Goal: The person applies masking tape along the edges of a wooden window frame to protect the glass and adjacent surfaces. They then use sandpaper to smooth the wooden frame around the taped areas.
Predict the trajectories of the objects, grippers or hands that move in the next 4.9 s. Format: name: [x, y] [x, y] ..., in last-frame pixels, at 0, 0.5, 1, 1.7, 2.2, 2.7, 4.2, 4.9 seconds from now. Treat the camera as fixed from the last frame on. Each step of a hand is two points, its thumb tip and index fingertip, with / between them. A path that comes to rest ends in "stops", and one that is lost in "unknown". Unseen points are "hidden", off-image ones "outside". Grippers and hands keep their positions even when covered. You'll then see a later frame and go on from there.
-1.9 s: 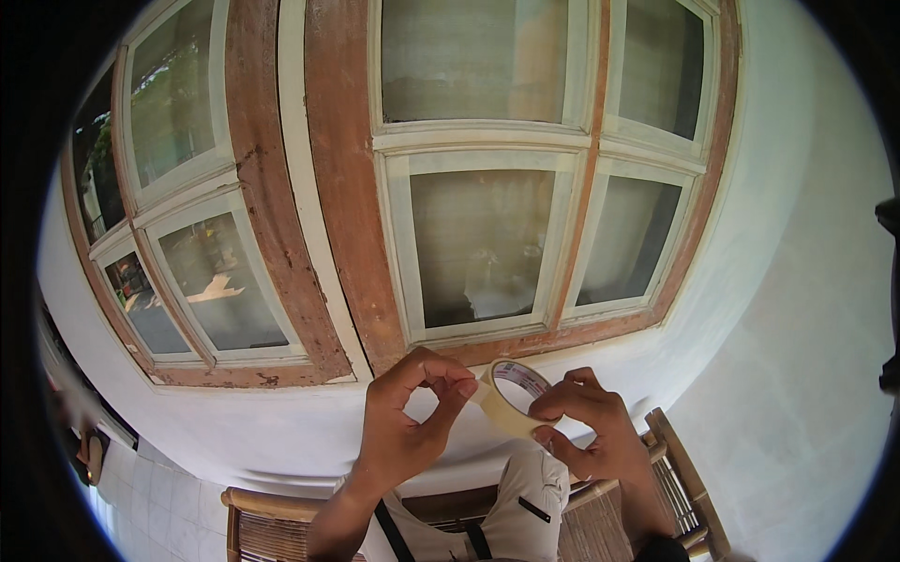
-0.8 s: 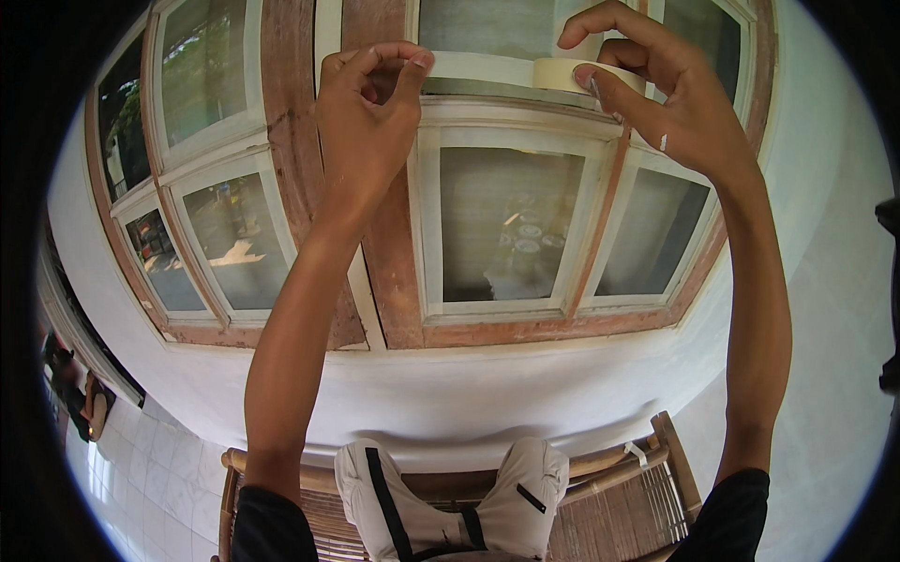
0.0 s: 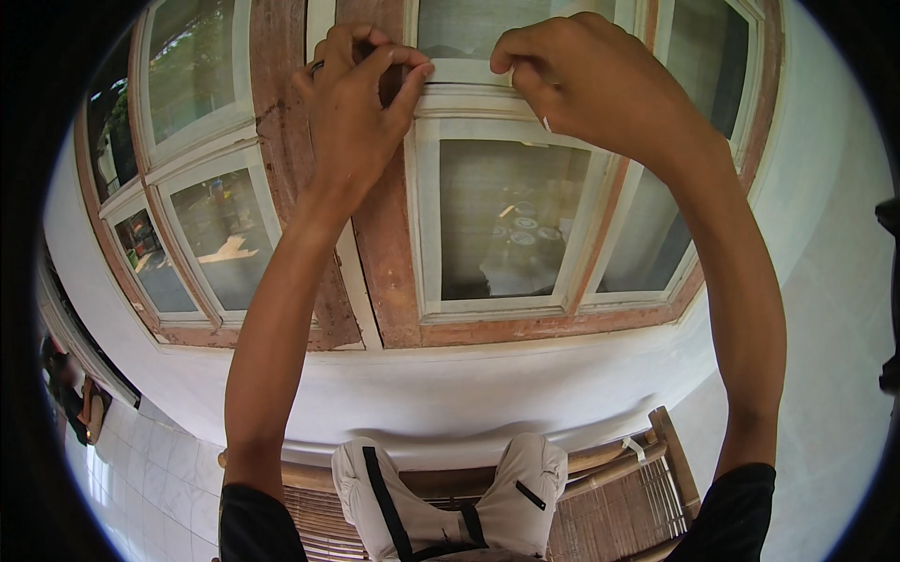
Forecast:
roll of cream masking tape: [523, 77] hidden hidden [511, 61] [563, 76] [609, 91] [642, 89] [667, 122]
left hand: [424, 74]/[420, 62] [422, 78]/[418, 66] [422, 76]/[416, 64] [417, 67]/[411, 43] [460, 124]/[473, 79] stops
right hand: [527, 64]/[511, 68] [516, 67]/[510, 73] [516, 68]/[515, 78] [508, 75]/[503, 80] [561, 58]/[578, 82] [642, 82]/[632, 89] [634, 90]/[628, 91] [633, 96]/[633, 100]

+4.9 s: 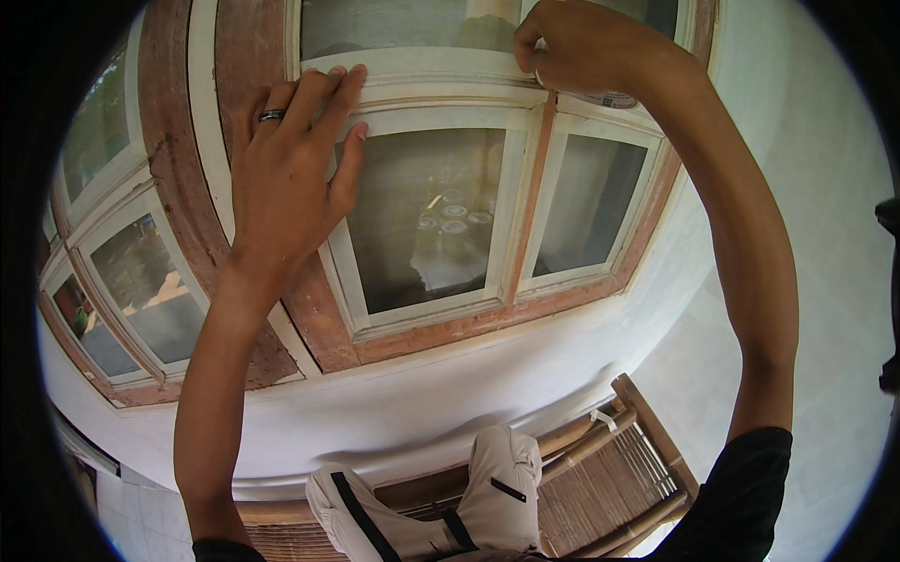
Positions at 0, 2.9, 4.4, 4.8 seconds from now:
black cutter blade: [508, 489] [504, 485] [527, 61] [531, 62]
right hand: [550, 64]/[551, 68] [510, 490]/[512, 488] [555, 30]/[545, 37] [562, 30]/[542, 40]

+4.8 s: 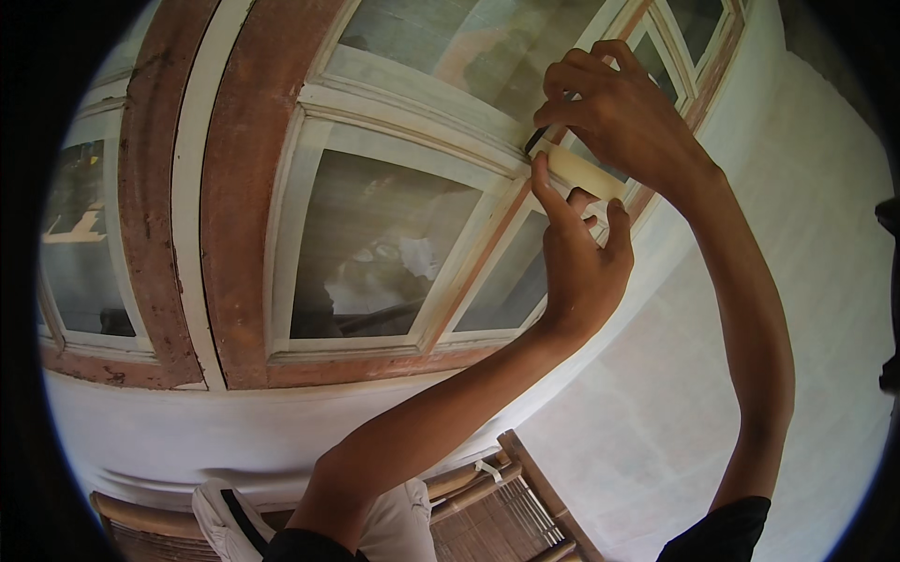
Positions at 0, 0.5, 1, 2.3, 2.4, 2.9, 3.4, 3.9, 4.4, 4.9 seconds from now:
roll of cream masking tape: [582, 177] [583, 176] [582, 178] [591, 206] [612, 231] [310, 449] [302, 519] [323, 517] [330, 524] [326, 509]
black cutter blade: [536, 138] [533, 135] [532, 134] [671, 133] [701, 199] [411, 537] stops
left hand: [618, 205]/[544, 151] [626, 198]/[551, 145] [623, 199]/[544, 138] [614, 238]/[570, 168] [624, 271]/[585, 189] [319, 479]/[281, 412] [309, 532]/[281, 496] [327, 529]/[303, 491] [336, 537]/[313, 502] [335, 530]/[299, 485]
right hand: [571, 117]/[550, 119] [575, 118]/[552, 118] [571, 121]/[548, 116] [691, 159]/[685, 138] [708, 224]/[708, 207] [417, 534]/[413, 528] [420, 483]/[423, 474] [495, 173]/[540, 137] [521, 172]/[529, 147] [523, 244]/[517, 220]

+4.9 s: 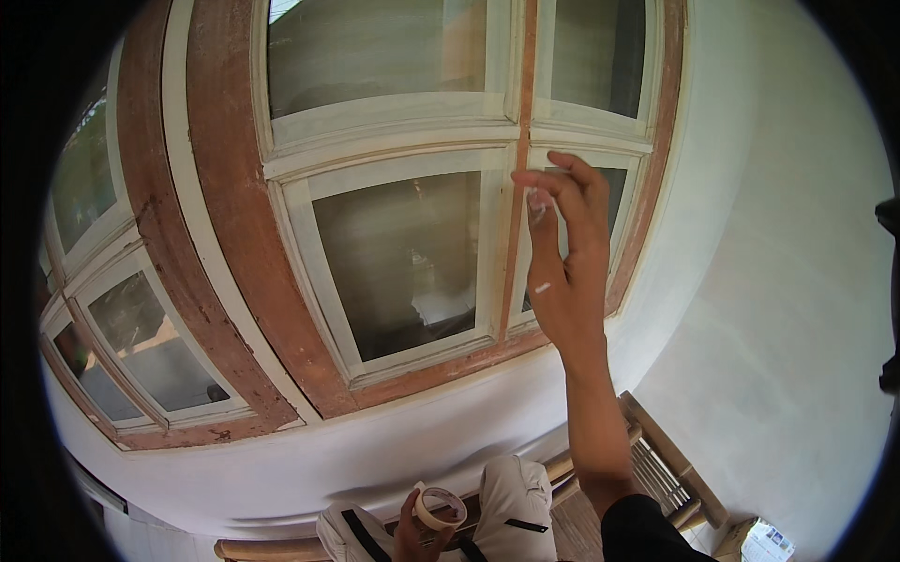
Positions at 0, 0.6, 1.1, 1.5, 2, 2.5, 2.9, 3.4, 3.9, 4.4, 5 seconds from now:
roll of cream masking tape: [440, 509] [439, 472] [425, 478] [356, 307] outside outside outside outside outside outside outside
left hand: [449, 527]/[412, 491] [418, 496]/[366, 449] [390, 454]/[389, 438] [330, 213]/[327, 212] outside outside stops
right hand: [538, 208]/[520, 186] [459, 496]/[452, 483] [457, 508]/[450, 498] [380, 380]/[380, 344] outside outside outside outside outside outside outside

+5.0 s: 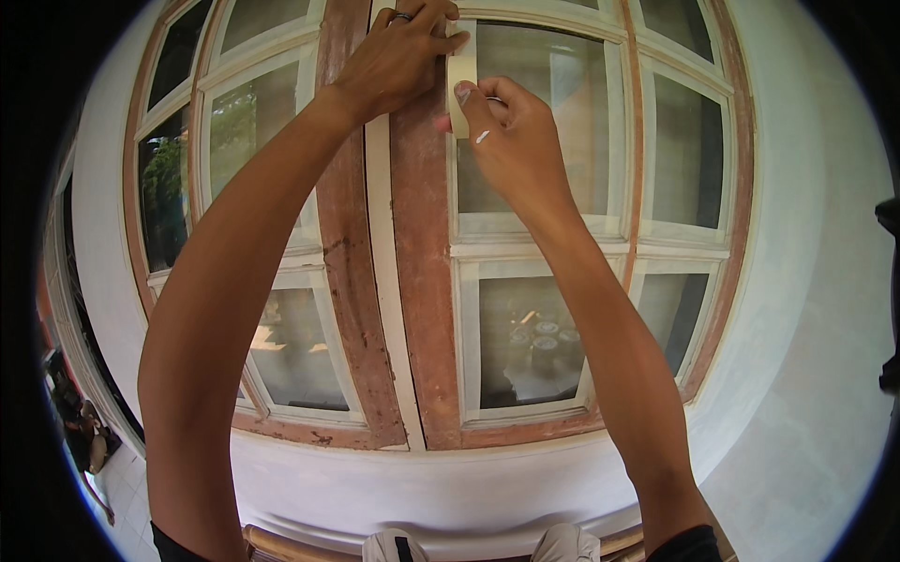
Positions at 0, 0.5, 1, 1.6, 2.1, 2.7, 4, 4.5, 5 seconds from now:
roll of cream masking tape: [463, 96] [469, 124] [474, 120] [480, 134] [478, 168] [481, 166] [480, 233] [475, 282] [476, 289]
left hand: [426, 59]/[459, 37] [454, 105]/[457, 125] [470, 107]/[491, 134] [492, 114]/[506, 154] [485, 127]/[507, 164] [495, 158]/[511, 192] [497, 247]/[508, 244] [493, 273]/[504, 278] [487, 300]/[502, 297]
right hand: [460, 84]/[457, 115] [475, 82]/[474, 100] [509, 59]/[464, 28] [515, 64]/[466, 41] [518, 103]/[464, 89] [518, 69]/[484, 43] [528, 165]/[467, 147] [526, 187]/[470, 161] [523, 232]/[472, 205]

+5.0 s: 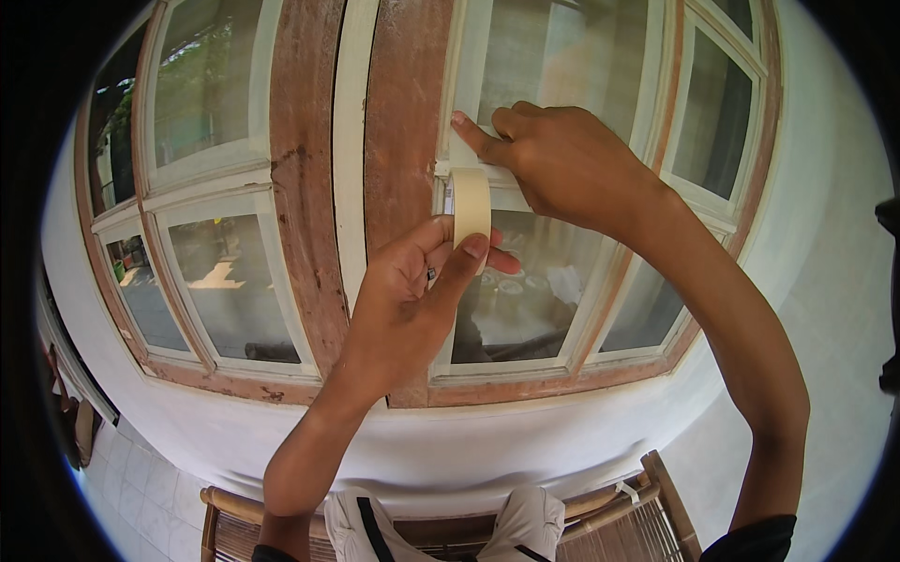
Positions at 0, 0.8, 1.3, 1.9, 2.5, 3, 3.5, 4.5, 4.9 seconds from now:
black cutter blade: [532, 552] [532, 552] [532, 552] [530, 548] [507, 142] [480, 140] [471, 142] [470, 148] [549, 128]
left hand: [482, 235]/[499, 234] [472, 215]/[441, 169] unknown
right hand: [525, 160]/[466, 121] [557, 180]/[498, 153] [542, 536]/[540, 532] [535, 555]/[537, 552] [558, 158]/[528, 138] [520, 145]/[496, 135] [520, 149]/[498, 139] [516, 152]/[501, 145] [561, 135]/[553, 129]

